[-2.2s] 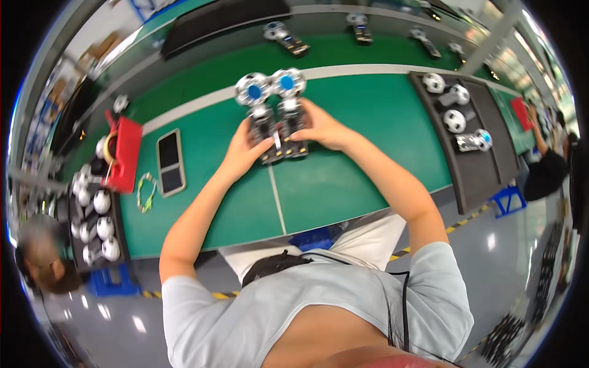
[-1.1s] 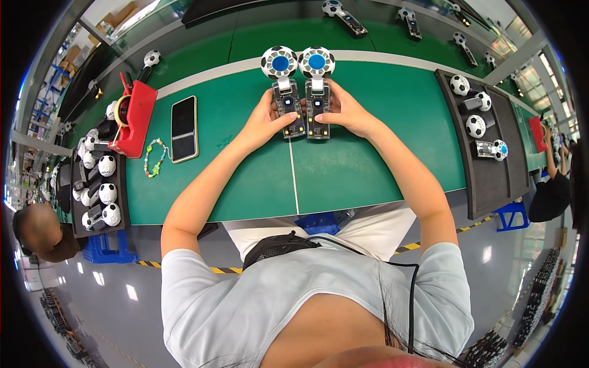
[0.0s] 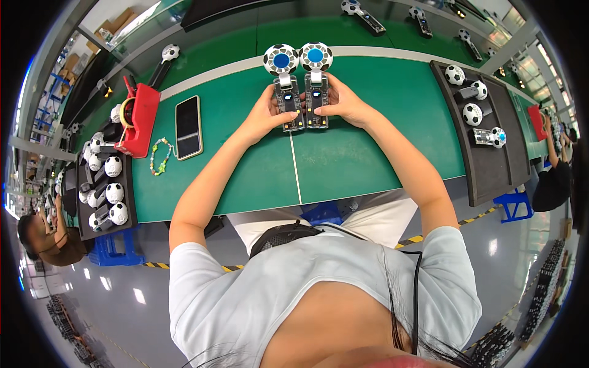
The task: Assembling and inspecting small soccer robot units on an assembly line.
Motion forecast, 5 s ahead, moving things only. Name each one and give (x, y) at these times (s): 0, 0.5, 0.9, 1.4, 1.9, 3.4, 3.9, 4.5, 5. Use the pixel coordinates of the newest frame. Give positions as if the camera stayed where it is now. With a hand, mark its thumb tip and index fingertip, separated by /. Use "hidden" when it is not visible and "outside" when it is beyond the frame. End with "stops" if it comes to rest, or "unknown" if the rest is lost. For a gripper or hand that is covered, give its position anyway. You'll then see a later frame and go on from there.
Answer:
soccer-ball handheld fan: (287, 86) hidden hidden (195, 84) (287, 32) stops
soccer-ball handheld fan: (316, 85) (571, 163) (432, 226) (333, 56) (294, 29) (326, 30) stops
soccer-ball handheld fan: (166, 63) (166, 63) (166, 63) (166, 63) (192, 52) (247, 84) (243, 86) (239, 87) (235, 87)
smartphone with beaded strap: (189, 128) (189, 128) (189, 128) (189, 128) (189, 128) (163, 127) (150, 127) stops
left hand: (295, 112)/(289, 87) (31, 183)/(40, 160) (81, 227)/(81, 222) (217, 72)/(217, 71) (214, 49)/(202, 46) (171, 117)/(150, 122) (154, 120)/(135, 132) (137, 135)/(143, 127) (141, 135)/(146, 130)

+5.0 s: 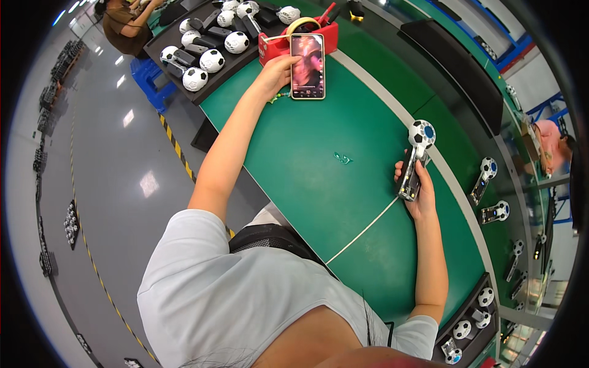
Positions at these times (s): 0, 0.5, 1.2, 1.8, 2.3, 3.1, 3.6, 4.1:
soccer-ball handheld fan: (416, 158) (407, 152) (401, 146) (385, 141) (415, 130) (379, 120) (380, 124) (382, 127)
soccer-ball handheld fan with amber lights: (355, 11) (355, 11) (355, 11) (361, 12) (414, 83) (358, 101) (351, 102) (352, 102)
smartphone with beaded strap: (307, 66) (302, 65) (285, 51) stops
left hand: (295, 58)/(303, 60) (284, 54)/(280, 57) (377, 76)/(373, 65) (375, 28)/(369, 17) (398, 72)/(405, 82) (356, 125)/(362, 121) (352, 128)/(357, 118) (350, 133)/(359, 116)
right hand: (417, 163)/(405, 154) (409, 155)/(399, 148) (404, 149)/(395, 142) (387, 150)/(374, 144) (428, 133)/(408, 123) (374, 137)/(379, 117) (371, 140)/(380, 119) (372, 146)/(386, 124)

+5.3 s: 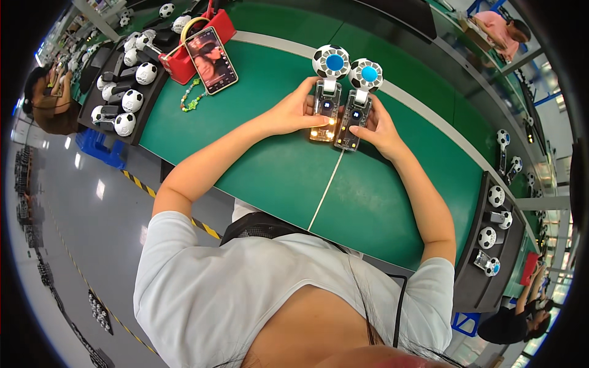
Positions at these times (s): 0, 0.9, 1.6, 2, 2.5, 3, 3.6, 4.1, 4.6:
soccer-ball handheld fan: (358, 104) (360, 105) (357, 110) (564, 225) (444, 238) (394, 88) (390, 39) stops
soccer-ball handheld fan with amber lights: (327, 94) (327, 92) (326, 90) (40, 110) (117, 223) (231, 80) (287, 47) (286, 71) (293, 80)
left hand: (325, 122)/(327, 84) (324, 120)/(325, 82) (328, 116)/(330, 82) (56, 85)/(74, 71) unknown
right hand: (353, 130)/(356, 95) (355, 131)/(354, 96) (356, 124)/(355, 94) (566, 234)/(564, 205) unknown

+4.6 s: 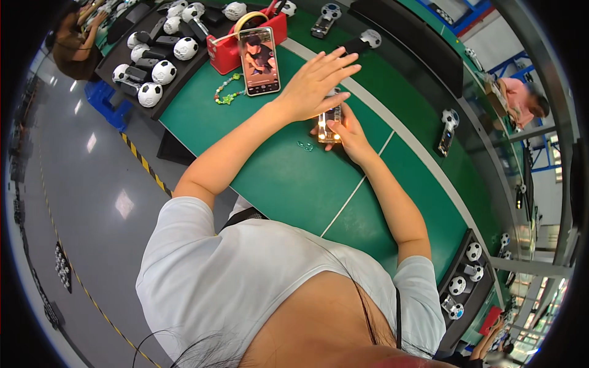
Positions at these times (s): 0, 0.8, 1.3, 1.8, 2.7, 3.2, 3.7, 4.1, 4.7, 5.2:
soccer-ball handheld fan with amber lights: (330, 109) (335, 102) (335, 101) (334, 99) (332, 98) (329, 99) (334, 102) (333, 101) (335, 97) (336, 97)
left hand: (346, 95)/(357, 67) (345, 92)/(348, 68) (344, 92)/(347, 70) (214, 38)/(212, 36) (207, 44)/(205, 47) (207, 48)/(210, 49) (210, 52)/(213, 53) (206, 56)/(206, 55) (319, 132)/(328, 111) (333, 135)/(332, 112)
right hand: (328, 121)/(325, 105) (332, 115)/(328, 105) (332, 116)/(328, 105) (333, 116)/(329, 102) (337, 112)/(329, 103) stops

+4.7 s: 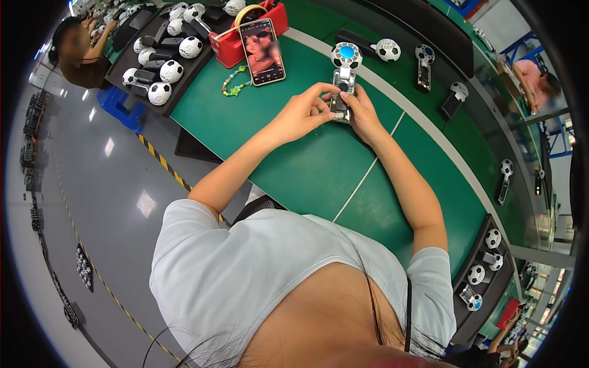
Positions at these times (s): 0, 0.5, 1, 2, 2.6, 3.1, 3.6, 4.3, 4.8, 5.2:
soccer-ball handheld fan with amber lights: (344, 82) (345, 82) (348, 80) (315, 76) (315, 76) (311, 73) (311, 73) hidden hidden hidden
red pen: hidden hidden hidden hidden (396, 106) (366, 89) (363, 86) stops
left hand: (328, 117)/(335, 96) (342, 120)/(340, 96) (336, 114)/(327, 97) outside (309, 139)/(303, 136) (310, 109)/(302, 102) (311, 108)/(304, 101) unknown
right hand: (344, 93)/(340, 85) (345, 97)/(341, 86) (348, 92)/(342, 81) (336, 83)/(336, 77) (375, 84)/(376, 95) (330, 80)/(335, 85) stops

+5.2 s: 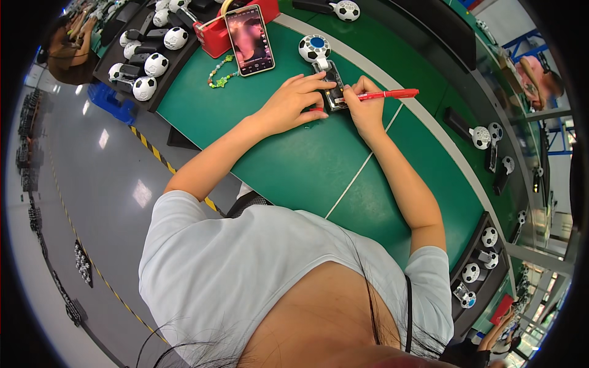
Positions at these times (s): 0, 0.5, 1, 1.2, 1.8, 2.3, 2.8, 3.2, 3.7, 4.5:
soccer-ball handheld fan with amber lights: hidden (322, 71) (317, 69) (315, 65) (303, 66) (457, 61) hidden hidden hidden hidden
red pen: (384, 94) (382, 92) (378, 100) (361, 100) (297, 48) hidden hidden hidden hidden hidden
soccer-ball handheld fan: (469, 129) (469, 129) (469, 129) (469, 129) (469, 129) (469, 129) (469, 129) (469, 129) (506, 178) (372, 113)
soccer-ball handheld fan: (505, 173) (505, 173) (505, 173) (505, 173) (505, 173) (505, 173) (505, 173) (505, 173) (540, 224) (459, 156)
soccer-ball handheld fan: (494, 145) (494, 145) (494, 145) (494, 145) (494, 145) (494, 145) (494, 145) (494, 145) (542, 209) (423, 148)
right hand: (347, 88)/(357, 99) (346, 87)/(356, 97) (351, 77)/(342, 90) (353, 79)/(331, 91) (296, 104)/(302, 66) (433, 99)/(473, 89) unknown

